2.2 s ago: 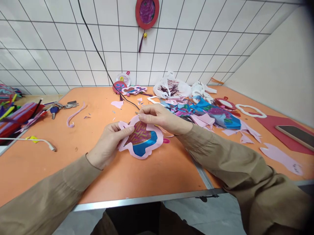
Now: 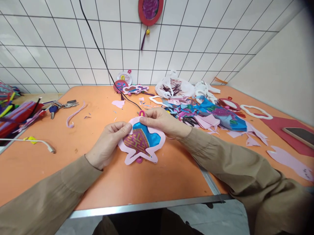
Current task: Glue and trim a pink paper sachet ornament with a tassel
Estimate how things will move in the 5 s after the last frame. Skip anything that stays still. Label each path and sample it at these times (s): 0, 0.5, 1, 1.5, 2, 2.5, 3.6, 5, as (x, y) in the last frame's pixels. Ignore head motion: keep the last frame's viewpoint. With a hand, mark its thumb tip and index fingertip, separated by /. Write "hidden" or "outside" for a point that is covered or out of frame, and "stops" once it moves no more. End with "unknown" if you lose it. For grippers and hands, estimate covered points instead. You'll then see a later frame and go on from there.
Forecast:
pink paper sachet ornament with blue and purple fabric: (141, 139) (135, 133) (134, 133) (134, 129) (134, 130) (135, 134) stops
yellow hot glue gun: hidden hidden hidden hidden hidden hidden (143, 120) (201, 84)
left hand: (135, 124)/(132, 137) (129, 118)/(128, 129) (128, 119)/(125, 129) (127, 120)/(130, 129) (126, 118)/(133, 126) (137, 128)/(133, 130) (131, 135)/(135, 138) (132, 134)/(133, 139)
right hand: (137, 123)/(146, 127) (138, 124)/(145, 127) (136, 125)/(142, 129) (137, 124)/(143, 129) (138, 125)/(143, 129) (139, 126)/(143, 126) (141, 137)/(139, 135) (189, 104)/(178, 98)

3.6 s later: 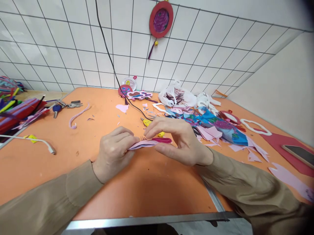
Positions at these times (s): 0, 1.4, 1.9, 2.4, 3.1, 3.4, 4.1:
yellow hot glue gun: (154, 129) (217, 99) (205, 128) (194, 152) (192, 153) (192, 155) (192, 156)
left hand: (137, 141)/(141, 145) (139, 141)/(140, 146) (135, 140)/(134, 145) (136, 140)/(133, 147) stops
right hand: (151, 145)/(149, 143) (204, 117)/(191, 110) unknown

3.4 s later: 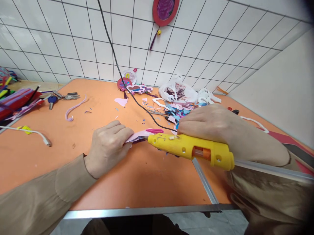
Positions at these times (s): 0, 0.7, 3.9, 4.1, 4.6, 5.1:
pink paper sachet ornament with blue and purple fabric: (137, 136) (138, 137) (140, 149) (140, 151) (142, 156) (142, 155)
yellow hot glue gun: (190, 148) (190, 149) hidden (151, 127) stops
left hand: (137, 135)/(132, 141) (138, 135)/(133, 141) (142, 138)/(131, 110) (142, 140)/(132, 111) (146, 138)/(144, 134) (141, 131)/(133, 144)

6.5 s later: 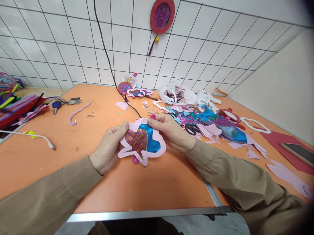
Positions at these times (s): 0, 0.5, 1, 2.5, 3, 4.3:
pink paper sachet ornament with blue and purple fabric: (142, 140) (139, 133) (136, 138) (136, 127) (136, 126) (133, 117)
left hand: (134, 122)/(139, 143) (127, 119)/(136, 132) (131, 123)/(135, 133) (124, 119)/(132, 124) (124, 118)/(135, 122) (138, 131)/(140, 134)
right hand: (146, 119)/(147, 129) (146, 118)/(153, 130) (142, 129)/(147, 135) (146, 120)/(148, 128) (149, 119)/(149, 127) (142, 127)/(139, 126)

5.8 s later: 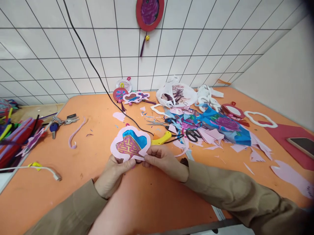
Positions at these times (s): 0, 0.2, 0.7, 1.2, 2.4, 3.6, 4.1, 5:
pink paper sachet ornament with blue and purple fabric: (130, 144) (130, 144) (132, 148) (132, 150) (136, 167) (140, 182) (143, 183) (144, 180)
left hand: (138, 158)/(137, 152) (138, 160)/(138, 151) (140, 164)/(140, 149) (126, 146)/(131, 148) (132, 158)/(133, 161) (136, 173)/(135, 169) (134, 169)/(134, 168) (135, 172)/(131, 173)
right hand: (142, 157)/(145, 163) (143, 159)/(145, 164) (149, 148)/(150, 152) (146, 150)/(148, 153) (143, 157)/(144, 157) (151, 194)/(144, 185) (153, 187)/(148, 184) (148, 174)/(147, 169)

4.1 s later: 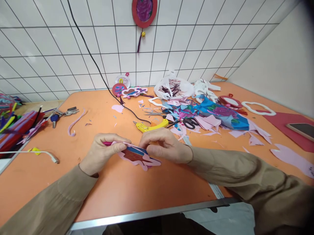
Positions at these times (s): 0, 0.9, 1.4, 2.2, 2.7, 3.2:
pink paper sachet ornament with blue and purple fabric: (137, 154) (139, 153) (140, 156) (140, 157) (137, 159) (138, 166)
left hand: (129, 143)/(129, 144) (129, 145)/(127, 149) (132, 147)/(129, 151) (133, 150)/(132, 155) (133, 154)/(132, 157) (135, 158)/(129, 163)
right hand: (145, 149)/(142, 156) (141, 142)/(142, 144) (140, 146)/(141, 147) (135, 149)/(144, 149) (139, 153)/(146, 155) (140, 153)/(144, 156)

